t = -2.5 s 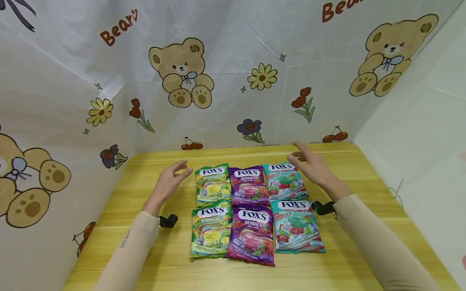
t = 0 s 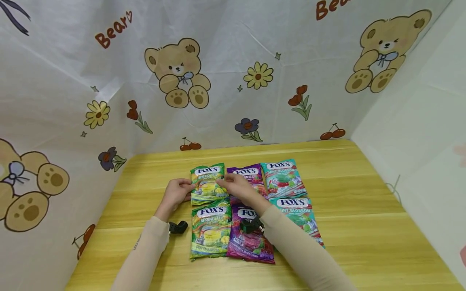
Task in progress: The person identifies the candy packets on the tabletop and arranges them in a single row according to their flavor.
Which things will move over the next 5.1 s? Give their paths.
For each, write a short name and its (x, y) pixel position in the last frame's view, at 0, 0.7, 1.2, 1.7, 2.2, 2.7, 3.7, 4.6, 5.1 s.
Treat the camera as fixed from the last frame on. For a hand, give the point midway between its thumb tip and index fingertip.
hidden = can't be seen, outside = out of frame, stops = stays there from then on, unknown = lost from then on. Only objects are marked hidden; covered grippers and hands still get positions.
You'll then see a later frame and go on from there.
green Fox's candy packet: (209, 184) (206, 184) (204, 184) (201, 179) (194, 173) (188, 169) (169, 169) (168, 166) (168, 164)
left hand: (197, 184) (193, 183) (192, 181) (187, 176) (183, 174) (179, 172) (159, 172) (160, 169) unknown
right hand: (223, 178) (221, 179) (218, 182) (216, 177) (210, 173) (203, 170) (187, 176) stops

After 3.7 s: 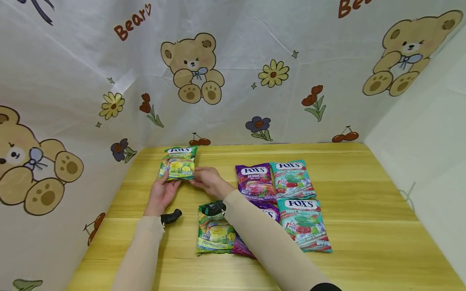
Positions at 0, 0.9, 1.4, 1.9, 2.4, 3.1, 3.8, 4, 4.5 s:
right hand: (196, 171) (196, 169) (195, 169) (196, 169) (199, 170) (207, 182) (227, 199) (233, 202) (249, 211)

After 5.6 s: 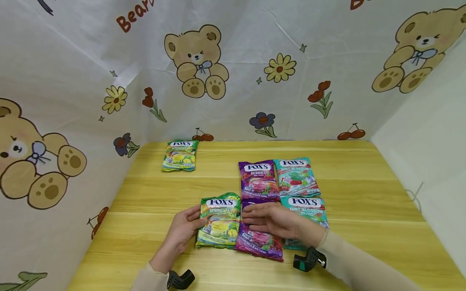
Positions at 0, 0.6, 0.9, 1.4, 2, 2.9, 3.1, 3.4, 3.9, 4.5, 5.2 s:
green Fox's candy packet: (219, 221) (217, 221) (215, 220) (213, 218) (211, 209) (212, 185) (212, 180) (211, 173) (210, 164) (208, 156) (209, 153)
left hand: (207, 213) (202, 212) (201, 210) (199, 208) (197, 201) (197, 180) (196, 176) (195, 169) (196, 162) (192, 158) (193, 159)
right hand: (251, 212) (243, 216) (237, 216) (235, 214) (232, 208) (228, 192) (228, 186) (228, 179) (225, 169) (224, 159) (223, 154)

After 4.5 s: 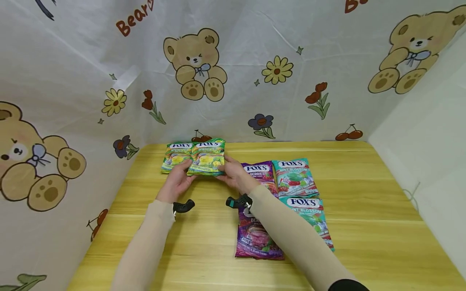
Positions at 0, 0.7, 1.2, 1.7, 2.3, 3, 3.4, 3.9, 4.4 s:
left hand: (191, 159) (192, 161) (192, 164) (192, 165) (190, 167) (195, 175) (204, 180) (217, 184) (227, 187)
right hand: (223, 160) (223, 156) (224, 157) (225, 157) (224, 158) (230, 160) (237, 168) (251, 175) (263, 181)

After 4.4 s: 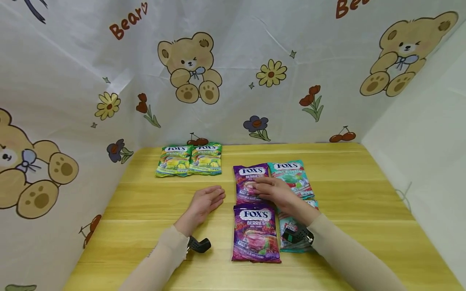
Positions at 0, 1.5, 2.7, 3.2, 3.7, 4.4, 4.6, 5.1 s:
purple Fox's Berries candy packet: (252, 183) (252, 183) (250, 184) (249, 178) (246, 171) (238, 162) (237, 160) (235, 157)
left hand: (223, 189) (238, 185) (238, 180) (235, 176) (232, 170) (226, 162) (225, 161) (224, 157)
right hand: (259, 183) (271, 182) (270, 179) (266, 178) (263, 172) (253, 163) (251, 162) (250, 157)

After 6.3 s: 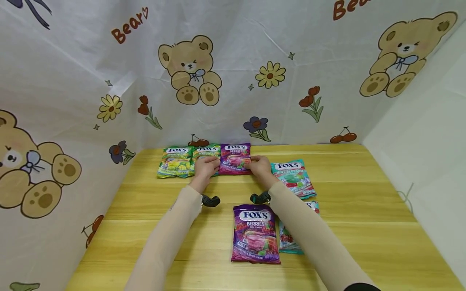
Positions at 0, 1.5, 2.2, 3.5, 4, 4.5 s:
left hand: (221, 159) (220, 190) (226, 210) (237, 227) (237, 226) (240, 225)
right hand: (251, 162) (265, 187) (279, 208) (278, 222) stops

